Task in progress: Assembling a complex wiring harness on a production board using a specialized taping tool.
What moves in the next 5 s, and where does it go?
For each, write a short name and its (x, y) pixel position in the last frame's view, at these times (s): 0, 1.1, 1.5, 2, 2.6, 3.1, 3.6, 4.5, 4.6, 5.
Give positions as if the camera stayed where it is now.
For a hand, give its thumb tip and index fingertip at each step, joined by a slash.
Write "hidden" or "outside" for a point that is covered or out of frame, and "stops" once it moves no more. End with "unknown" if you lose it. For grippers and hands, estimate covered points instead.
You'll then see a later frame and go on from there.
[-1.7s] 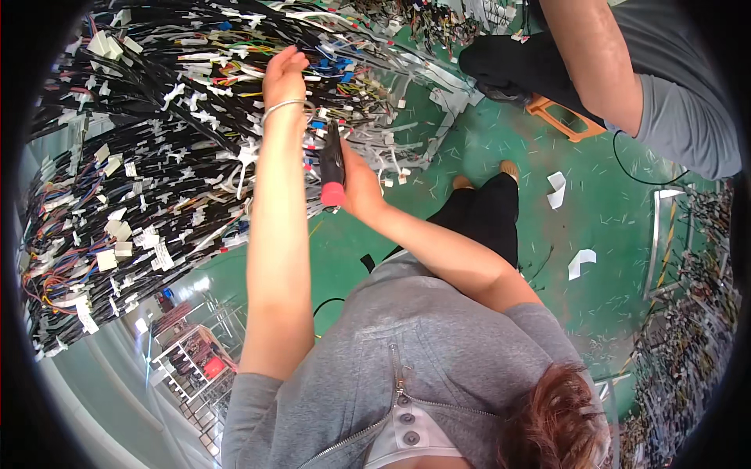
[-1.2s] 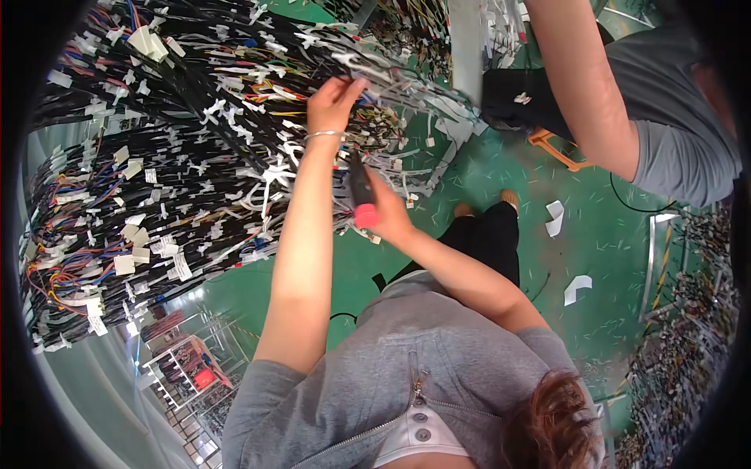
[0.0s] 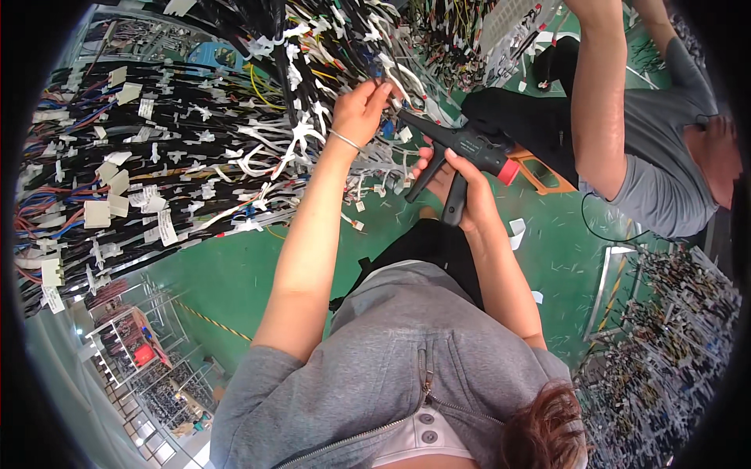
black cable tie gun with red cap: (467, 148) (475, 181) (475, 178) (471, 190) (388, 164) (431, 167) (456, 148) (459, 178) (464, 168) (458, 151)
black wire harness branch: (380, 84) (369, 101) (370, 103) (369, 101) hidden hidden hidden hidden hidden hidden
black wire harness branch: hidden hidden hidden hidden hidden (381, 61) (376, 83) (368, 87) stops
left hand: (387, 86)/(390, 87) (383, 110)/(384, 105) (384, 112)/(384, 108) (386, 108)/(381, 88) (418, 146)/(382, 101) (386, 63)/(385, 68) (383, 87)/(385, 92) (374, 88)/(379, 93) stops
right hand: (450, 150)/(428, 140) (464, 186)/(454, 179) (464, 186)/(454, 177) (457, 193)/(456, 189) (376, 170)/(387, 136) (402, 172)/(399, 157) (442, 151)/(422, 141) (445, 186)/(444, 182) (449, 170)/(445, 168) (445, 153)/(440, 151)

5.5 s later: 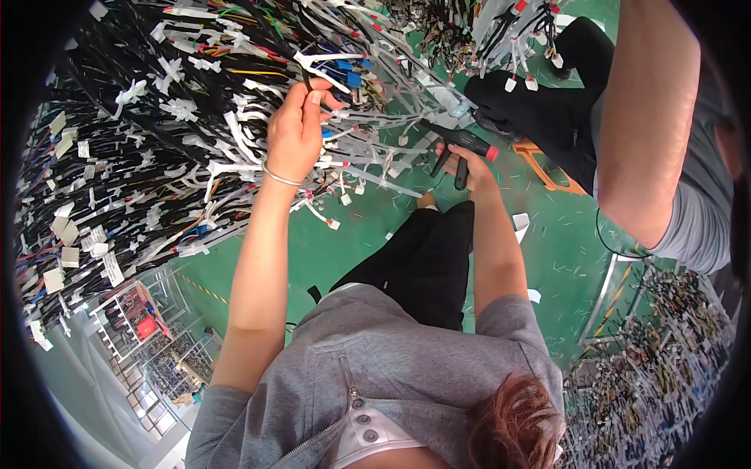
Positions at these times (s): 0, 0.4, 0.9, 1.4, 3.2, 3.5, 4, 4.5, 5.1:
black cable tie gun with red cap: (461, 141) (472, 139) (465, 139) (457, 206) (459, 151) (443, 191) (474, 195) (468, 186) (467, 183)
black wire harness branch: hidden hidden hidden hidden (387, 59) (383, 64) (369, 75) (363, 77) (362, 73)
left hand: (317, 91)/(328, 89) (315, 97)/(325, 91) (315, 99)/(327, 93) (308, 107)/(316, 100) (399, 65)/(404, 61) (390, 71)/(394, 70) (378, 83)/(382, 81) (371, 76)/(371, 75) (370, 73)/(370, 73)
right hand: (451, 146)/(442, 143) (460, 148)/(452, 146) (452, 147)/(445, 146) (456, 200)/(464, 191) (440, 151)/(420, 137) (420, 190)/(423, 167) (458, 192)/(455, 186) (451, 185)/(446, 177) unknown

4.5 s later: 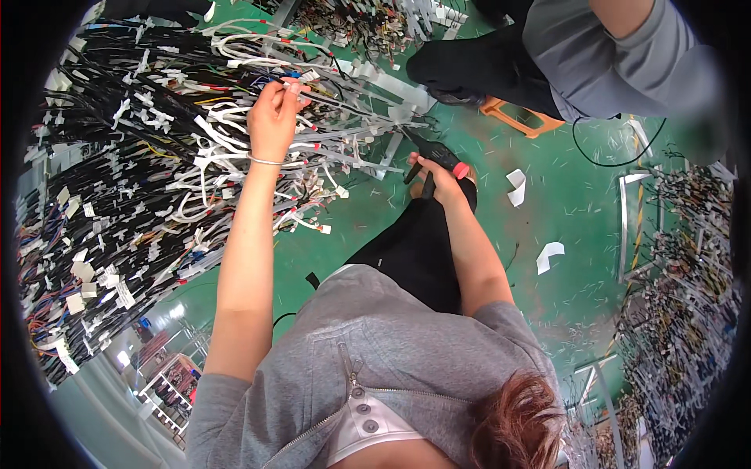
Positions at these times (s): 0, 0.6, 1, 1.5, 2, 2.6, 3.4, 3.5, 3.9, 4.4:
black cable tie gun with red cap: (437, 155) (435, 152) (433, 150) (434, 145) (377, 128) (333, 205) (382, 116) (378, 116) (380, 107) (383, 105)
black wire harness branch: (290, 89) (288, 87) (284, 86) (283, 84) (275, 125) hidden hidden hidden hidden hidden
left hand: (294, 86)/(297, 86) (293, 84)/(296, 84) (291, 83)/(295, 84) (292, 83)/(295, 84) (295, 120)/(285, 106) (252, 65)/(245, 61) (310, 40)/(310, 45) (307, 41)/(306, 45) (307, 48)/(302, 51) (308, 51)/(304, 56)

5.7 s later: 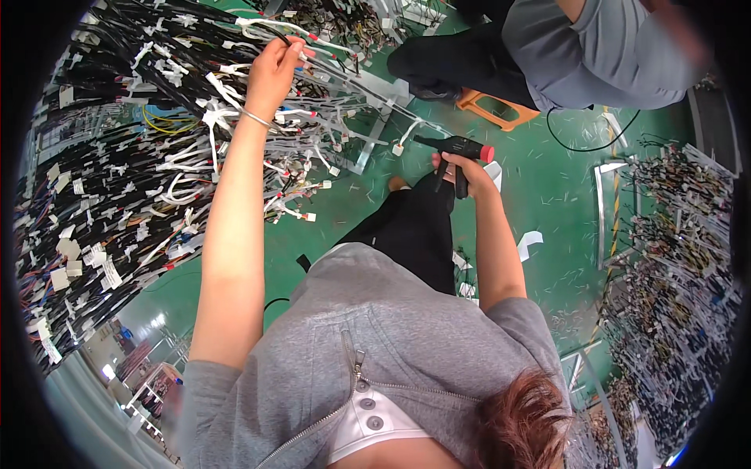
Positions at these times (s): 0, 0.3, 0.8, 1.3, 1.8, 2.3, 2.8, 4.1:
black cable tie gun with red cap: (459, 148) (465, 143) (467, 140) (449, 149) (304, 116) (302, 161) (285, 177) (281, 166)
black wire harness branch: (289, 45) (291, 44) (290, 46) (283, 59) hidden hidden hidden hidden
left hand: (298, 45)/(303, 45) (299, 46)/(302, 45) (301, 50)/(307, 48) (292, 62)/(288, 59) (260, 92)/(240, 78) (228, 61)/(223, 48) (221, 102)/(212, 94) (230, 82)/(229, 82)
right hand: (446, 154)/(441, 152) (451, 146)/(443, 147) (455, 143)/(445, 144) (435, 152)/(440, 133) (297, 129)/(293, 90) (291, 169)/(281, 129) (275, 187)/(267, 147) (275, 181)/(272, 142)

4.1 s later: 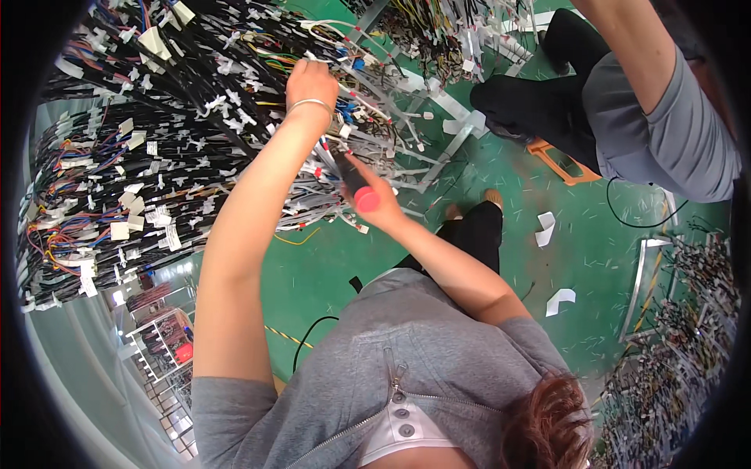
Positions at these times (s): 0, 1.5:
black cable tie gun with red cap: (353, 178) (437, 141)
left hand: (320, 86)/(318, 86) (339, 128)/(346, 117)
right hand: (344, 190)/(349, 153) (421, 144)/(401, 151)

